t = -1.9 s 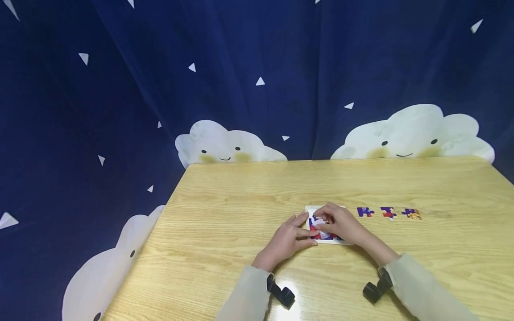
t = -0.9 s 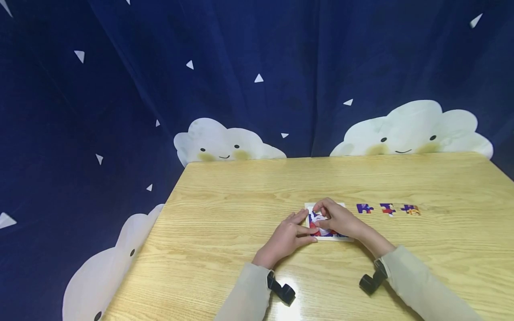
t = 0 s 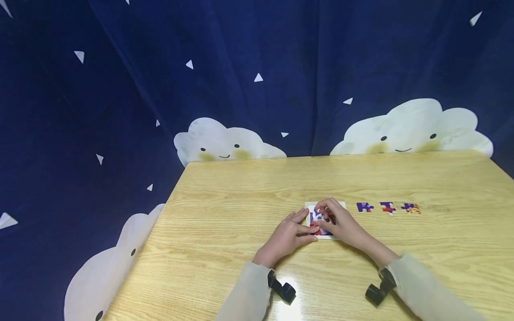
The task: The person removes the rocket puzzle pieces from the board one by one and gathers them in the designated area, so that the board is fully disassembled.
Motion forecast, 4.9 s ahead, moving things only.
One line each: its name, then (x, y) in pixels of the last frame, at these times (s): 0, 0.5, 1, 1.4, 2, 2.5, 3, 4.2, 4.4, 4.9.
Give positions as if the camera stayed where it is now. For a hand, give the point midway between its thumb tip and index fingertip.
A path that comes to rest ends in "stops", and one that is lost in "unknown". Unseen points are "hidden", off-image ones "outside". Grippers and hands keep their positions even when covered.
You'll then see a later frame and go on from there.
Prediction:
purple and white puzzle piece with red tab: (316, 216) (317, 215) (323, 218) (341, 218) (364, 223) (371, 224) (370, 223) stops
right hand: (318, 215) (320, 209) (326, 210) (344, 213) (367, 216) (374, 217) (372, 217) (371, 217) (366, 217) (340, 218)

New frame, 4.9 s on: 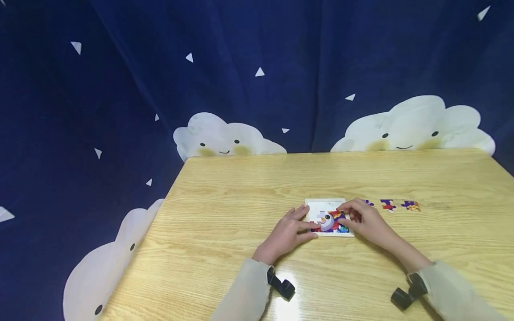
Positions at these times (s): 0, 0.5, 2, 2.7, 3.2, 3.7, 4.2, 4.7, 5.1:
white puzzle piece with rocket window: (325, 218) (325, 218) (326, 219) (326, 217) (326, 218) (327, 217) (328, 215) (331, 215) (344, 213)
right hand: (341, 216) (331, 215) (334, 216) (334, 212) (334, 213) (334, 214) (335, 210) (338, 209) (352, 209)

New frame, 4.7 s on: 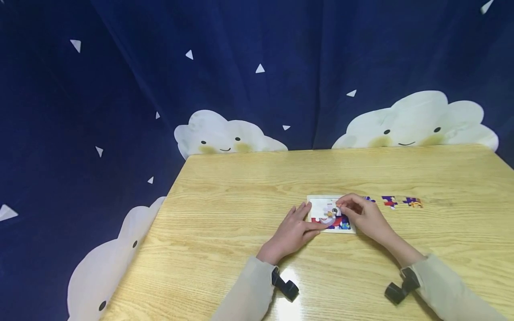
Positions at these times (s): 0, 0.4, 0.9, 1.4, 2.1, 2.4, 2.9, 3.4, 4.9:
white puzzle piece with rocket window: (333, 212) (345, 210) (363, 212) (376, 215) (391, 216) (392, 216) (393, 216) (394, 217) hidden
right hand: (339, 206) (353, 206) (369, 207) (383, 209) (401, 212) (401, 211) (403, 212) (402, 213) (379, 214)

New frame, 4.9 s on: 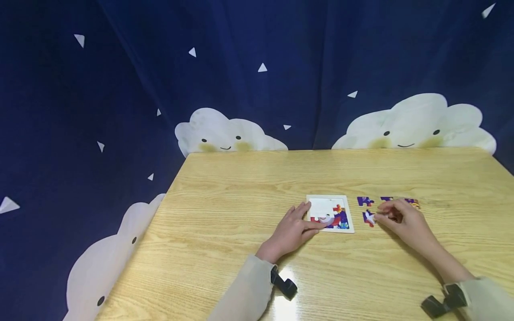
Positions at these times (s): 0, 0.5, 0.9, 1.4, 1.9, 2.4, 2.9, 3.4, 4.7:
purple puzzle piece with orange and red top: (340, 212) (340, 212) (340, 212) (340, 212) (341, 210) (341, 212) (342, 210) (345, 210) (381, 213)
right hand: (378, 214) (349, 214) (341, 212) (340, 212) (340, 211) (344, 212) (344, 207) (348, 206) (385, 209)

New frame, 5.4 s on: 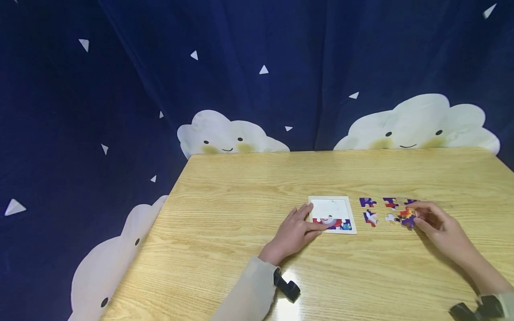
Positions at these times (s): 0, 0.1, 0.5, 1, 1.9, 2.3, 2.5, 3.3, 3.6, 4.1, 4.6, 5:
purple puzzle piece with orange and red top: (408, 218) (412, 218) (424, 220) stops
right hand: (412, 211) (416, 212) (429, 212) (430, 213) (424, 215) (423, 216) (421, 217) (424, 213) (406, 211) (352, 218) (328, 221) (324, 223)

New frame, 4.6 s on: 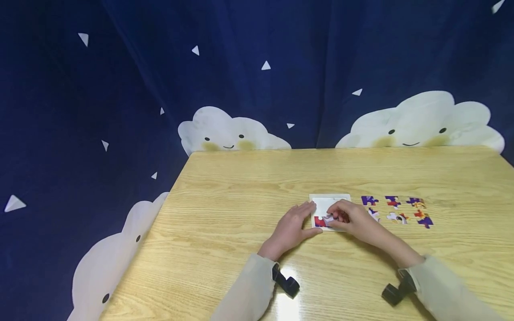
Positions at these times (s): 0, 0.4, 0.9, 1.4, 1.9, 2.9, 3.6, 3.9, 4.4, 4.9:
red and purple corner puzzle piece: (320, 221) (320, 221) (321, 220) (320, 220) (321, 222) (325, 220) (333, 222) (344, 225) (359, 231) (374, 233)
right hand: (330, 219) (326, 222) (327, 221) (327, 221) (328, 223) (331, 217) (341, 219) (350, 222) (366, 227) (381, 230)

